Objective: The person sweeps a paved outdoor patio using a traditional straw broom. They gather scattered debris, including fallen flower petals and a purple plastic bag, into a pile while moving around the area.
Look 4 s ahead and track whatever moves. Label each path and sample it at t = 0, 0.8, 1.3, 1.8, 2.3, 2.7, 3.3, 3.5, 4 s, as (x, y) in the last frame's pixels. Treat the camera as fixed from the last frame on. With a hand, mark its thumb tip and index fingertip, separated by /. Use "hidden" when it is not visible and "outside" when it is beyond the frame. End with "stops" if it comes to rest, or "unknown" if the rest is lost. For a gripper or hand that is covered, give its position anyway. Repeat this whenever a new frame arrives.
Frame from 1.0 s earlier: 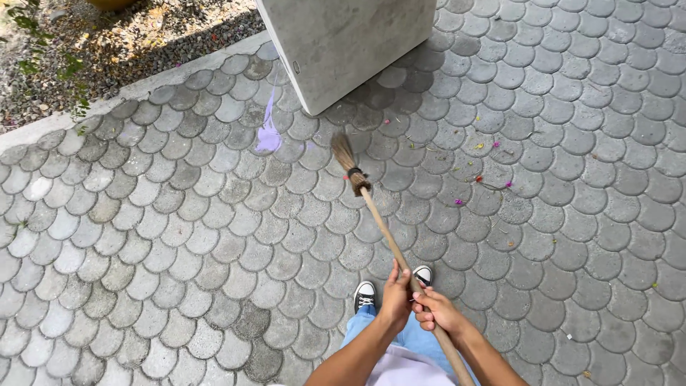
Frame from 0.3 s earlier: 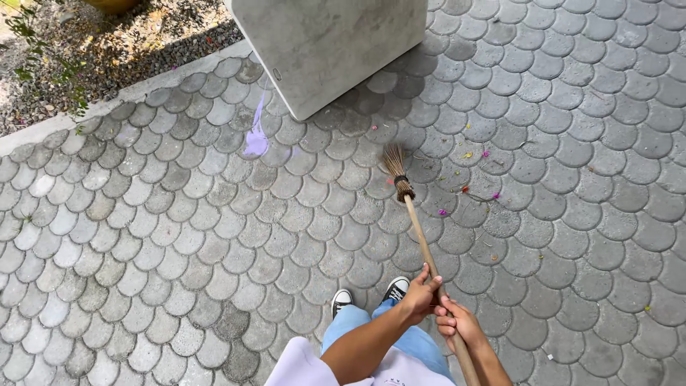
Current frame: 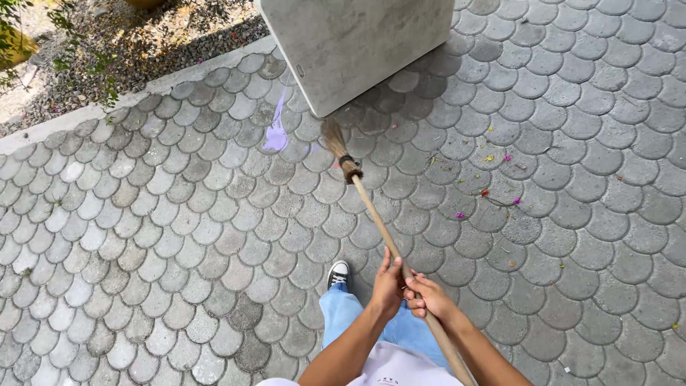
straw broom with wooden handle: (388, 238) (363, 236) (311, 224) (364, 221) (425, 219) (438, 199) (433, 190) (399, 166) (439, 172)
left hand: (397, 260)/(388, 247) (367, 258)/(366, 244) (314, 238)/(313, 228) (365, 245)/(364, 232) (431, 234)/(424, 224) (445, 221)/(434, 208) (438, 214)/(431, 204) (406, 189)/(400, 180) (440, 192)/(437, 184)
right hand: (411, 280)/(406, 280) (369, 276)/(368, 278) (322, 258)/(321, 261) (368, 268)/(366, 262) (436, 252)/(431, 252) (447, 243)/(442, 243) (437, 234)/(434, 234) (407, 215)/(403, 217) (438, 208)/(433, 211)

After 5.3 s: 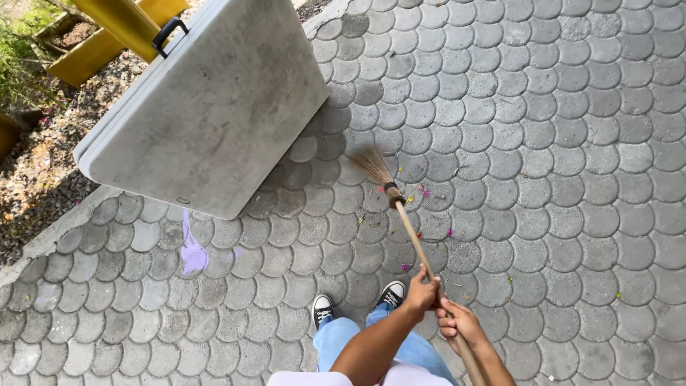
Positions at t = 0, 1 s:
straw broom with wooden handle: (420, 255) (350, 215)
left hand: (437, 280)/(426, 266) (361, 242)/(356, 229)
right hand: (446, 301)/(440, 300) (365, 265)/(362, 268)

